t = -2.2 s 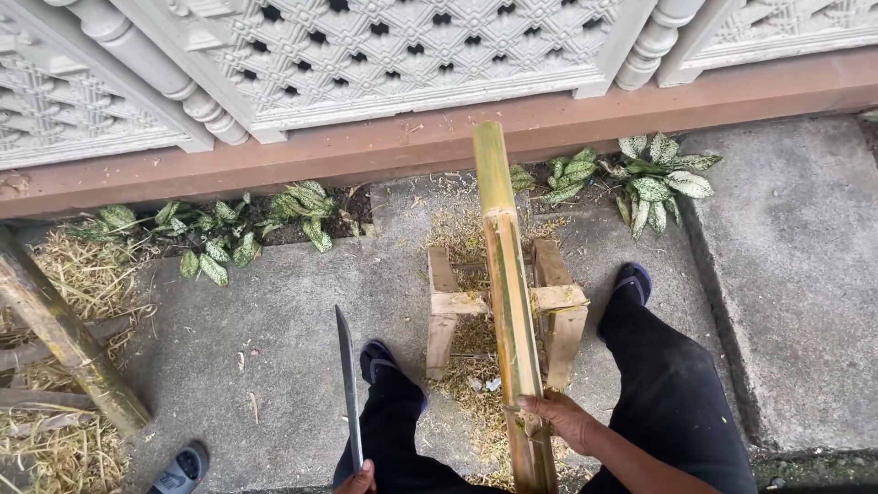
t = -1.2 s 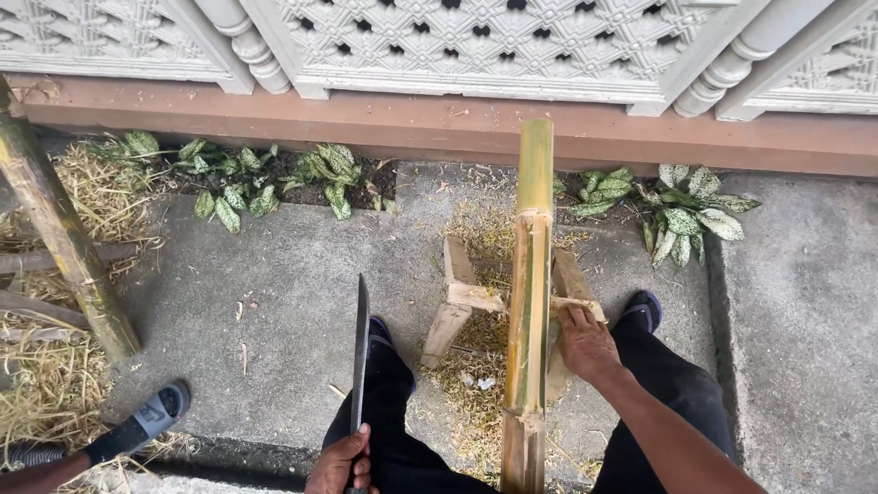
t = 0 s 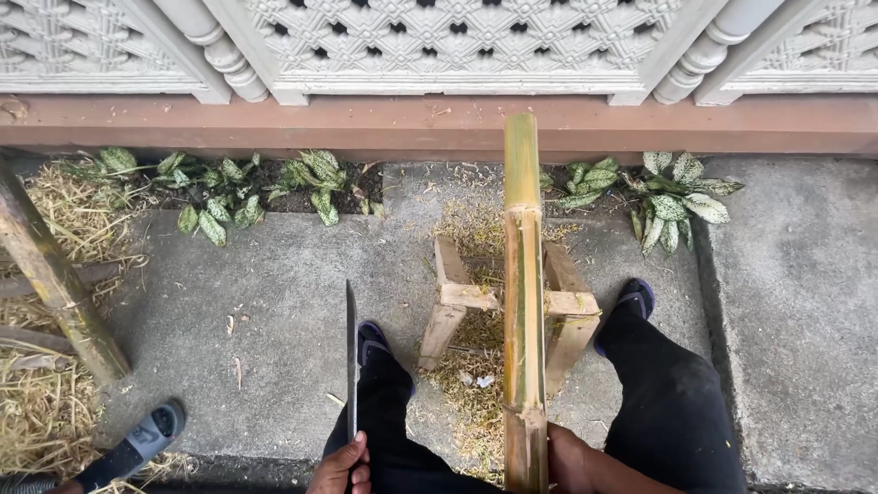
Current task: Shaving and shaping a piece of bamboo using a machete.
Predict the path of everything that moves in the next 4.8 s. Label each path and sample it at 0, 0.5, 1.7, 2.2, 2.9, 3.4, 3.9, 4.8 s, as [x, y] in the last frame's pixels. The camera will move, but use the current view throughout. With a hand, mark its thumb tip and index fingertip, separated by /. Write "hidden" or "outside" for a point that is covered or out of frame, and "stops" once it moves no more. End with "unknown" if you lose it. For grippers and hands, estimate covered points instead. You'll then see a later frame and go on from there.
machete with wooden handle: [353, 398] [353, 392] [479, 321] [548, 292] [630, 315] [686, 317] [669, 332] [360, 366]
left hand: [360, 430]/[361, 456] [361, 426]/[362, 454] [443, 371]/[441, 371] unknown
right hand: [539, 415]/[521, 444] [531, 419]/[513, 457] [508, 427]/[501, 390] [580, 383]/[570, 355] [660, 425]/[649, 396] [698, 410]/[681, 387] [681, 431]/[669, 414] [520, 434]/[512, 411]

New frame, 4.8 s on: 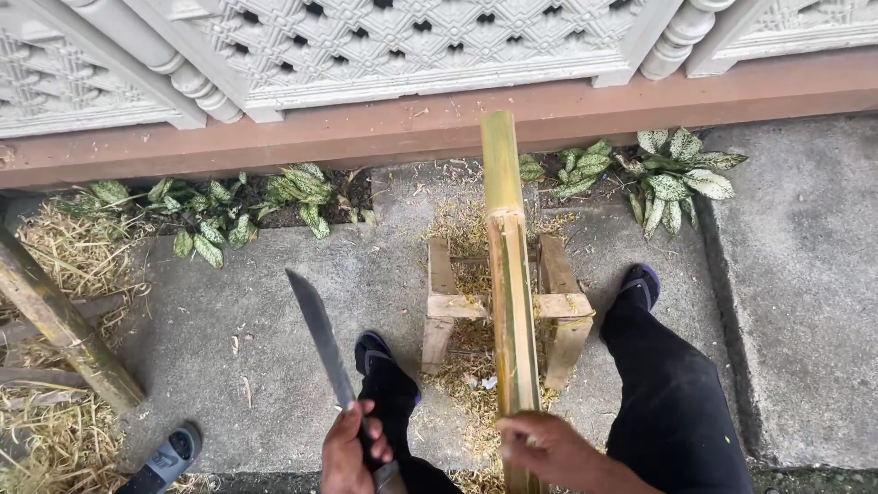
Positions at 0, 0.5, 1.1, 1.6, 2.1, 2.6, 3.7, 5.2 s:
machete with wooden handle: [343, 387] [352, 431] [352, 420] [354, 420] [356, 414] [351, 414] [432, 235] [412, 245]
partly shaved bamboo pole: [513, 313] [513, 313] [510, 297] [513, 301] [514, 293] [506, 295] [520, 269] [520, 269]
left hand: [353, 404]/[371, 407] [358, 452]/[371, 466] [351, 439]/[370, 457] [355, 439]/[376, 456] [358, 433]/[377, 451] [353, 434]/[370, 451] [443, 229]/[430, 243] [413, 253]/[394, 268]
right hand: [506, 448]/[499, 423] [703, 372]/[704, 367] [500, 374]/[529, 356] [520, 422]/[528, 407] [542, 366]/[547, 353] [524, 415]/[536, 385] [522, 201]/[523, 181] [505, 215]/[507, 197]

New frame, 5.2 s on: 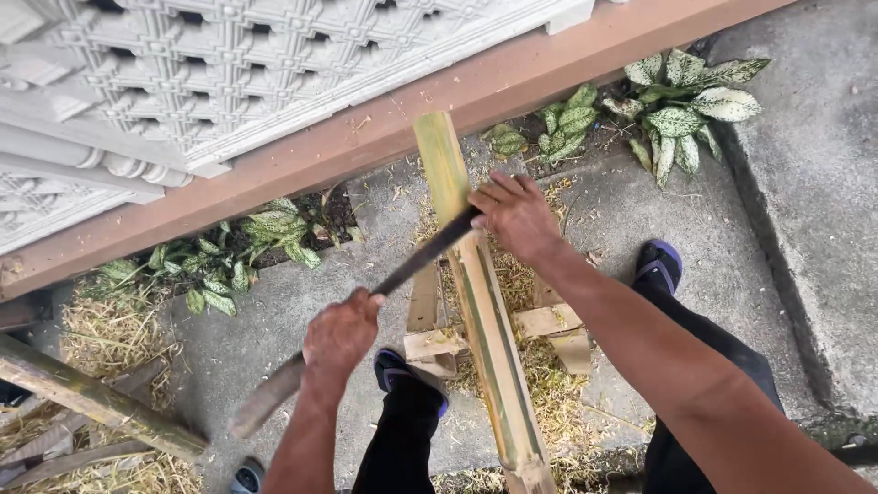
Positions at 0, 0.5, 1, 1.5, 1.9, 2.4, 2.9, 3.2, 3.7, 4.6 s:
machete with wooden handle: [376, 295] [424, 433] [395, 313] [384, 299] [388, 296] [392, 333] [430, 436] [436, 476] [382, 268] [392, 297]
left hand: [378, 306]/[366, 323] [427, 439]/[411, 447] [394, 325]/[380, 345] [385, 305]/[371, 322] [390, 302]/[375, 315] [398, 340]/[385, 352] [438, 441]/[419, 451] [443, 474]/[423, 482] [391, 271]/[374, 292] [400, 298]/[391, 314]
right hand: [478, 225]/[475, 203] [524, 357]/[523, 330] [487, 230]/[479, 212] [473, 219]/[467, 192] [478, 224]/[478, 197] [490, 261]/[489, 230] [543, 352]/[539, 330] [553, 412]/[558, 387] [491, 220]/[493, 197] [501, 245]/[499, 219]

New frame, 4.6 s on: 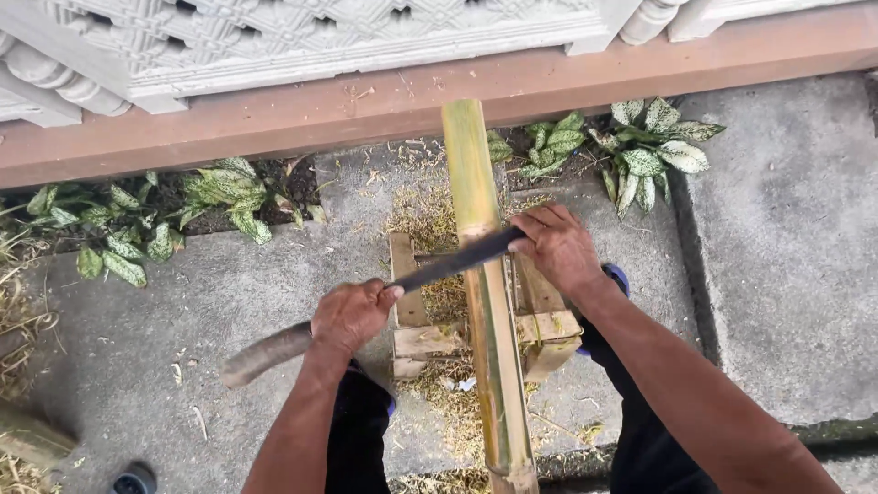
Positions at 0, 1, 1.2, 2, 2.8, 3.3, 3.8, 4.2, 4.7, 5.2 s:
machete with wooden handle: [390, 290] [429, 258] [430, 277] [432, 271] [413, 253] [414, 249] [419, 264] [424, 282] [418, 273] [434, 276]
left hand: [399, 292]/[381, 307] [425, 261]/[416, 270] [423, 268]/[416, 276] [424, 260]/[417, 266] [425, 256]/[414, 273] [432, 260]/[422, 271] [419, 271]/[413, 280] [420, 269]/[414, 276] [421, 265]/[426, 258] [426, 274]/[424, 277]
right hand: [513, 252]/[515, 225] [567, 237]/[550, 209] [571, 244]/[554, 220] [567, 232]/[552, 215] [539, 236]/[518, 220] [536, 236]/[519, 221] [549, 237]/[529, 222] [563, 239]/[543, 224] [560, 231]/[542, 222] [570, 230]/[552, 220]

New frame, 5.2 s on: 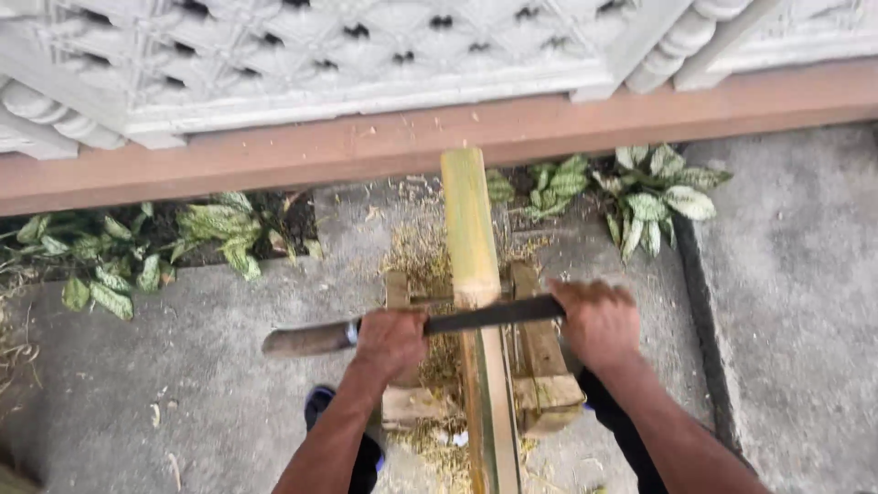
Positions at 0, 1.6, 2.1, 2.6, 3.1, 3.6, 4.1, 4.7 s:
machete with wooden handle: [429, 325] hidden hidden outside outside outside [345, 482] [382, 373]
partly shaved bamboo pole: [488, 381] [518, 403] [541, 376] [524, 346] [521, 372] [499, 378] [496, 360] [498, 361]
right hand: [568, 279]/[550, 269] outside/[558, 471] [511, 249]/[545, 211] [494, 247]/[518, 205] [486, 252]/[539, 209] [487, 440]/[534, 392] outside/[539, 483] outside/[526, 489]

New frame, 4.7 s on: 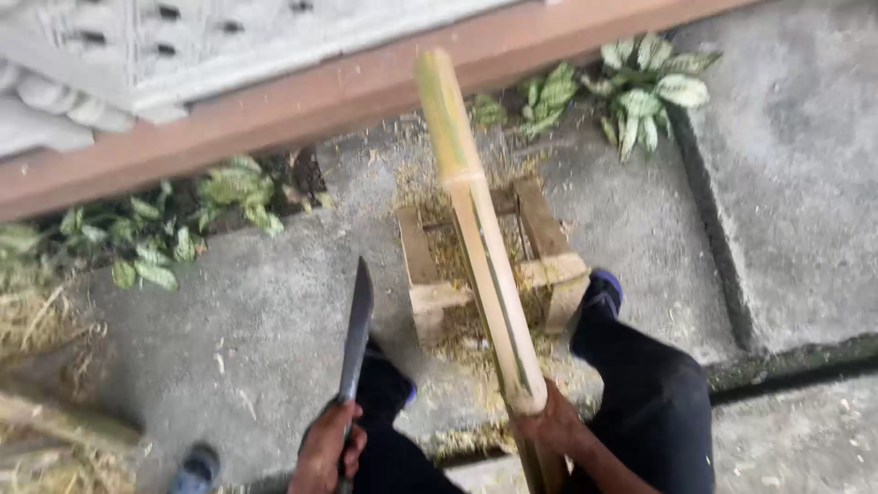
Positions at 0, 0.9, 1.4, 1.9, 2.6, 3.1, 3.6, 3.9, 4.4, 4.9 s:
machete with wooden handle: [388, 303] [384, 298] [400, 229] [402, 234] [395, 263] [416, 341] [433, 417] [391, 243] [421, 353] [398, 279]
left hand: [355, 407]/[364, 420] [384, 308]/[382, 328] [400, 228]/[392, 245] [405, 235]/[394, 250] [397, 264]/[385, 281] [414, 342]/[403, 349] [435, 418]/[418, 432] [390, 249]/[383, 269] [421, 358]/[406, 370] [400, 279]/[386, 301]
right hand: [514, 431]/[530, 386] [500, 226]/[497, 213] [481, 171]/[476, 139] [483, 179]/[480, 149] [478, 213]/[481, 188] [497, 289]/[497, 264] [529, 371]/[531, 344] [472, 197]/[471, 174] [496, 304]/[499, 275] [482, 230]/[483, 201]

